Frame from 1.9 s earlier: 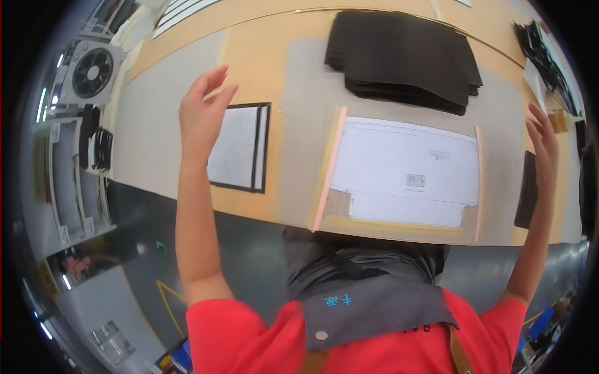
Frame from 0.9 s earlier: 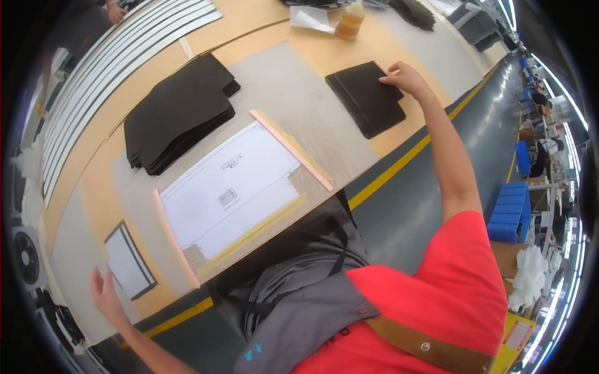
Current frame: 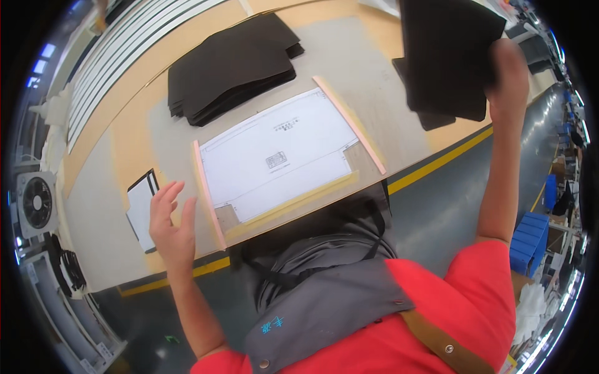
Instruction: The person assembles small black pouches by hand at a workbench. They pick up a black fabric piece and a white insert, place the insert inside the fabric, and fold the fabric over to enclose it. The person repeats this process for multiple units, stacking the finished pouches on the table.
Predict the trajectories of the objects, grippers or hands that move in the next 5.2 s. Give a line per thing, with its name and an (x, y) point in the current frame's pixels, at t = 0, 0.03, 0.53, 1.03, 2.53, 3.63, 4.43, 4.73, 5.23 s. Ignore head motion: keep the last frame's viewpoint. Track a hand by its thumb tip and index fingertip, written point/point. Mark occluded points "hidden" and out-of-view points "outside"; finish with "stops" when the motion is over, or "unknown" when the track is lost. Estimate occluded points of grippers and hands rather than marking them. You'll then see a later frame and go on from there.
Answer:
notched black fabric piece: (449, 56) (435, 58) (296, 135) (294, 143) (305, 144) (311, 143) (312, 139) stops
left hand: (187, 202)/(178, 185) (188, 202)/(179, 185) (180, 211)/(172, 197) (194, 209)/(185, 195) (312, 151)/(313, 124) (310, 147)/(314, 121) (305, 143)/(311, 118) (305, 140)/(310, 115) unknown
right hand: (492, 49)/(490, 42) (484, 45)/(481, 37) (333, 100)/(328, 85) (330, 117)/(328, 93) (349, 162)/(342, 143) (389, 152)/(386, 133) (385, 153)/(383, 134) (385, 152)/(382, 134) (372, 156)/(363, 137)

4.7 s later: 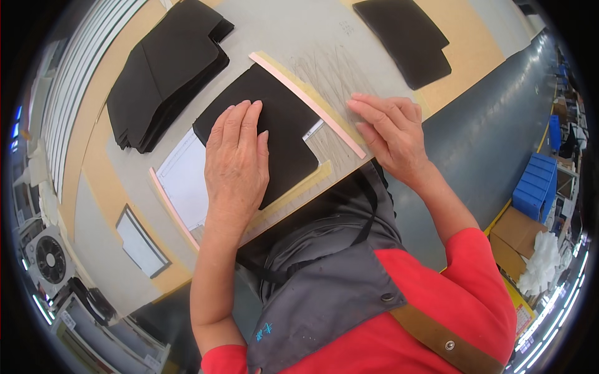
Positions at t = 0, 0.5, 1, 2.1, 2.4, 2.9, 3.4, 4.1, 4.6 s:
black fabric piece with white backing: (141, 242) (141, 242) (141, 242) (141, 242) (141, 242) (141, 242) (146, 236) (97, 312) (104, 340)
right hand: (363, 124)/(354, 104) (346, 133)/(329, 115) (331, 136)/(311, 122) (340, 138)/(313, 124) (343, 127)/(316, 114) (306, 127)/(272, 116) (168, 221)/(154, 229) (142, 241)/(135, 245) (134, 215)/(164, 274)

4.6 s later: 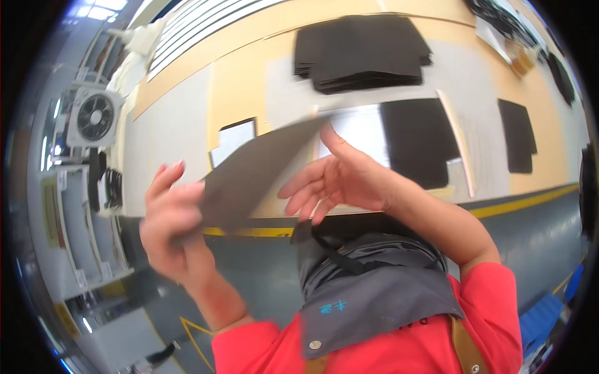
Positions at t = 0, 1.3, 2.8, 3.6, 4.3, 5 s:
black fabric piece with white backing: (255, 173) (345, 139) (357, 146) stops
left hand: (198, 208)/(187, 213) (320, 175)/(305, 142) (343, 149)/(336, 137) stops
right hand: (322, 119)/(285, 189) (375, 166)/(373, 140) (417, 185)/(411, 144) unknown

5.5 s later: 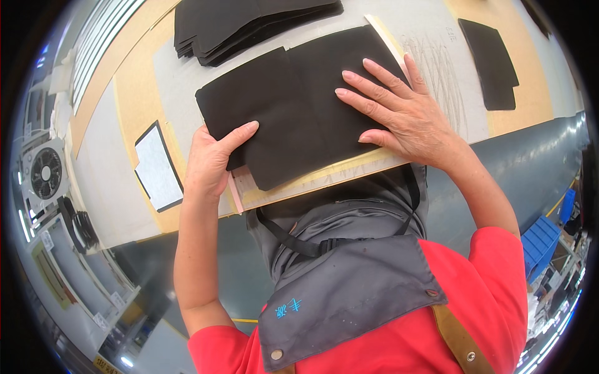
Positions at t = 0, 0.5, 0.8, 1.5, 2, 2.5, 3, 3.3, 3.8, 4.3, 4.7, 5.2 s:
notched black fabric piece: hidden (347, 89) (347, 90) (346, 90) (349, 90) (351, 92) (351, 92) (355, 92) (358, 85) (373, 77) (375, 77) (381, 74)
black fabric piece with white backing: (265, 117) (263, 117) (261, 116) (261, 116) (264, 117) (266, 116) (267, 117) (268, 116) (279, 112) (301, 98) (302, 97) (308, 95)
left hand: (255, 125)/(247, 111) (254, 125)/(248, 111) (253, 126)/(248, 114) (252, 125)/(245, 114) (255, 124)/(247, 113) (260, 122)/(254, 115) (261, 123)/(255, 115) (263, 122)/(258, 112) (276, 112)/(270, 103) (290, 104)/(280, 95) (292, 106)/(283, 92) (274, 117)/(259, 108)

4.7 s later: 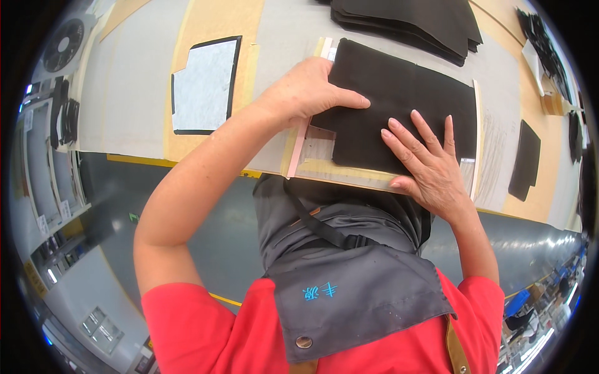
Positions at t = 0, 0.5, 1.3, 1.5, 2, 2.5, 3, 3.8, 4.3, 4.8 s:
notched black fabric piece: (438, 124) (442, 125) (450, 125) (451, 125) (452, 125) (452, 124) (452, 125) (444, 127) (445, 125) (450, 128)
black fabric piece with white backing: (371, 104) (378, 105) (384, 107) (384, 106) (385, 106) (385, 108) (380, 109) (369, 108) stops
left hand: (361, 106)/(353, 89) (338, 106)/(327, 90) (344, 106)/(335, 80) (345, 107)/(335, 69) (341, 101)/(342, 73) (325, 117)/(348, 100) (404, 131)/(416, 107) (408, 112)/(422, 87) (404, 110)/(412, 77) (397, 120)/(407, 84)

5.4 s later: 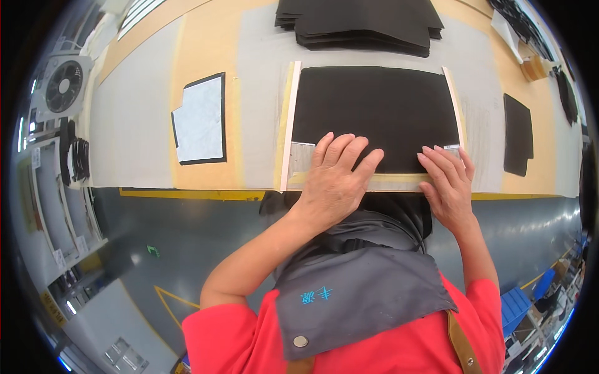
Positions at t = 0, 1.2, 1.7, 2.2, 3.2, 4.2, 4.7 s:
left hand: (364, 171)/(378, 152) (355, 171)/(376, 155) (356, 185)/(380, 163) (359, 194)/(382, 172) (360, 184)/(379, 157) (359, 204)/(377, 179) (355, 183)/(373, 165)

